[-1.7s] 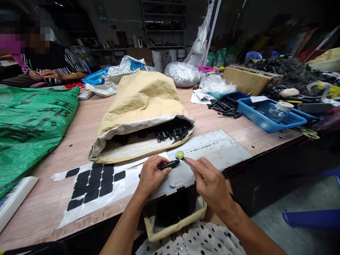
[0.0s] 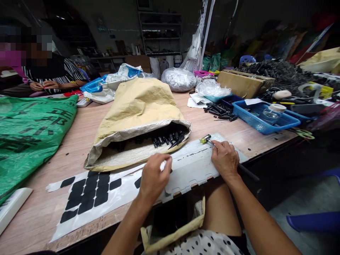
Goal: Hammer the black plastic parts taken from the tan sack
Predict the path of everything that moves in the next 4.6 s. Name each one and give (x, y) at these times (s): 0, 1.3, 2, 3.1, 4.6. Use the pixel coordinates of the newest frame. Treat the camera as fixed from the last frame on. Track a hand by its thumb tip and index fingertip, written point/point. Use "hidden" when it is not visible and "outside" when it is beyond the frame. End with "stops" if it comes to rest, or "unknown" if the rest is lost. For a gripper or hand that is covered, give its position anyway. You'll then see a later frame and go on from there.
small hammer with yellow-green tip: (212, 145) (213, 145) (175, 171) (210, 146) (209, 146)
left hand: (171, 160)/(173, 161) (168, 173)/(166, 170) (167, 174)/(166, 171) (167, 169)/(166, 171) (179, 141)/(177, 140)
right hand: (215, 148)/(213, 141) (216, 147)/(212, 141) (187, 177)/(173, 167) (214, 150)/(209, 144) (214, 150)/(209, 143)

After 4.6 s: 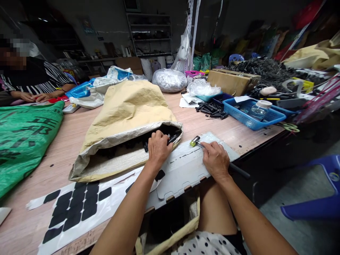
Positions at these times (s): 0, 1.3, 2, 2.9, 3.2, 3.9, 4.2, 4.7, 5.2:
small hammer with yellow-green tip: (201, 146) (165, 174) (196, 150) (208, 142) (207, 142) (208, 142) (208, 142) (182, 163) (169, 172)
black plastic part: (171, 140) (157, 176) (159, 174) hidden hidden hidden hidden hidden hidden
left hand: (171, 143)/(169, 142) (160, 178)/(159, 175) (161, 176)/(160, 174) (173, 218)/(174, 211) (165, 150)/(161, 147) (159, 172)/(159, 168) (161, 177)/(160, 173) stops
right hand: (206, 149)/(201, 143) (177, 181)/(164, 171) (202, 154)/(195, 147) (210, 145)/(208, 140) (210, 145)/(207, 140) (211, 145)/(207, 140) (210, 145)/(208, 140) (187, 166)/(179, 158) (179, 177)/(167, 169)

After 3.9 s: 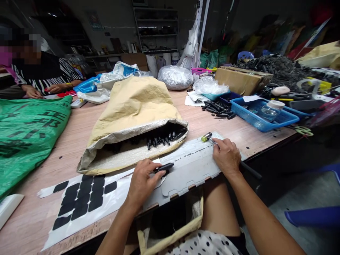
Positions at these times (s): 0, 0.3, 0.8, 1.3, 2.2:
small hammer with yellow-green tip: (214, 142) (214, 142) (188, 162) (174, 170) (214, 143)
left hand: (163, 169)/(163, 166) (165, 174)/(164, 170) (165, 174)/(164, 171) (164, 174)/(165, 170) (161, 168)/(163, 175)
right hand: (217, 145)/(213, 139) (216, 145)/(213, 140) (193, 165)/(185, 157) (185, 176)/(172, 167) (217, 146)/(213, 141)

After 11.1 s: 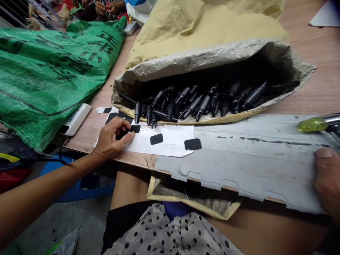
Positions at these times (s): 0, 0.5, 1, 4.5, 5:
small hammer with yellow-green tip: hidden hidden outside hidden (312, 145)

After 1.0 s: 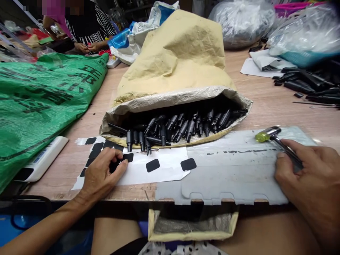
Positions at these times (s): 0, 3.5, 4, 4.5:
small hammer with yellow-green tip: (287, 150) hidden (267, 152) (277, 148)

